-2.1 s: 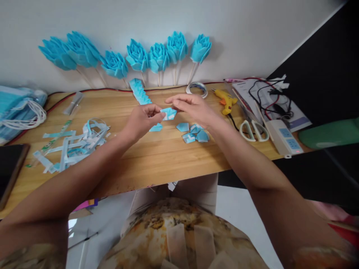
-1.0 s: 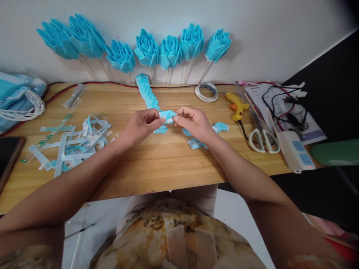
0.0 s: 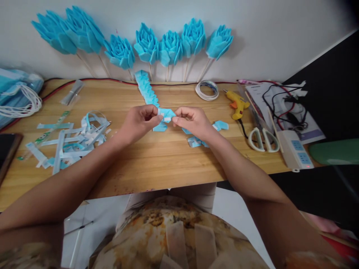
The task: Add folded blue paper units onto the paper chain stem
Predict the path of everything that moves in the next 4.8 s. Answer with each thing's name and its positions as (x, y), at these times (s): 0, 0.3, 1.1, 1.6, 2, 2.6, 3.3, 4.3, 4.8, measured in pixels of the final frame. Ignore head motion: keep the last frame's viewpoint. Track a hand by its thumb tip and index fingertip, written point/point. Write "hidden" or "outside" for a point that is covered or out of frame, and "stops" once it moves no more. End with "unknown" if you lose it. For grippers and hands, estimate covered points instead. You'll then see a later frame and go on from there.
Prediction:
left hand: (163, 117)/(158, 122) (164, 111)/(158, 119) (165, 121)/(166, 123) (160, 109)/(160, 107) (169, 123)/(165, 124) (169, 121)/(164, 124) (167, 121)/(167, 119) (164, 120)/(164, 123) (125, 100)/(122, 106)

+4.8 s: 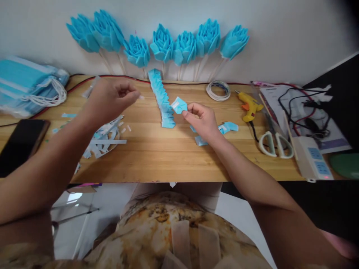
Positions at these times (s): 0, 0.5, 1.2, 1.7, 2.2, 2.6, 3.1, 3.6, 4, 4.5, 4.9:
folded blue petal unit: (179, 105) (174, 110) (174, 115) (174, 120) (174, 118) (175, 118) (174, 118) (172, 120) (174, 116) (177, 112) (176, 113)
left hand: (138, 95)/(136, 101) (122, 110)/(122, 102) (171, 115)/(168, 121) (170, 117)/(168, 122) (167, 111)/(165, 115) (170, 119)/(172, 119) (171, 120)/(171, 119) (169, 121)/(171, 122) (164, 112)/(166, 115) (98, 103)/(97, 107) (101, 115)/(98, 112)
right hand: (183, 112)/(187, 118) (178, 117)/(183, 123) (180, 115)/(177, 118) (178, 118)/(178, 121) (179, 116)/(180, 120) (178, 117)/(179, 121) (177, 119)/(175, 123) (176, 120)/(175, 124) (180, 114)/(180, 119) (182, 110)/(182, 114) (181, 111)/(181, 114)

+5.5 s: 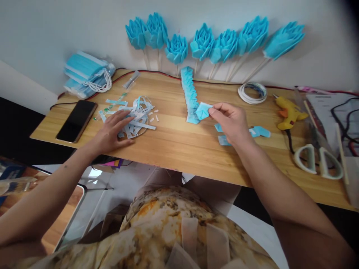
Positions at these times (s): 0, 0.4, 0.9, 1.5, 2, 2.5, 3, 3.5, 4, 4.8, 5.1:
pile of white and blue scrap strips: (134, 120) (141, 108) (137, 108) stops
clear plastic strip with green print: (111, 106) hidden hidden hidden (128, 92) (129, 89) (126, 95) stops
left hand: (133, 140)/(136, 118) (137, 112)/(137, 96) (126, 92)/(126, 84) (132, 79)/(131, 76) (134, 76)/(129, 76) (132, 76)/(125, 72) (115, 92)/(114, 108) (121, 107)/(125, 120) (200, 106)/(200, 107) (201, 106)/(198, 110) (191, 106)/(192, 111)

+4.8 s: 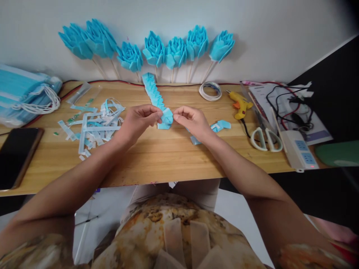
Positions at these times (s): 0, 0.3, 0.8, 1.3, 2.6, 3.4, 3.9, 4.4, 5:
folded blue petal unit: (167, 117) (171, 114) (163, 135) (164, 131) stops
left hand: (164, 114)/(163, 118) (156, 114)/(158, 119) (152, 128)/(157, 129) (151, 128)/(159, 128) (150, 126)/(159, 126) (152, 128)/(160, 129) (151, 128)/(159, 128) (152, 129)/(160, 130) (152, 130)/(160, 132)
right hand: (173, 117)/(172, 118) (178, 114)/(177, 117) (170, 132)/(170, 135) (170, 125)/(170, 130) (168, 124)/(169, 127) (174, 124)/(165, 128) (178, 121)/(167, 124) (173, 124)/(167, 130) (176, 124)/(169, 130)

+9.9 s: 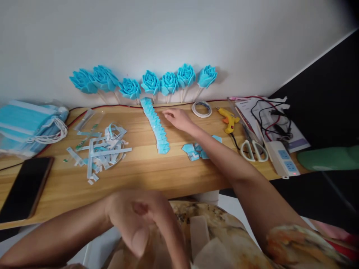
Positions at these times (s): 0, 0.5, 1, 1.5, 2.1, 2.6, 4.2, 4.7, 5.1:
folded blue petal unit: (164, 149) (164, 149) (170, 161) stops
chain of folded blue petals: (156, 125) (157, 124) (156, 135) (163, 133) (176, 129) (176, 130) (175, 128) stops
right hand: (166, 115)/(162, 114) (150, 101)/(152, 107) (155, 109)/(153, 112) (168, 102)/(165, 106) (178, 90)/(179, 101) (186, 84)/(179, 101) unknown

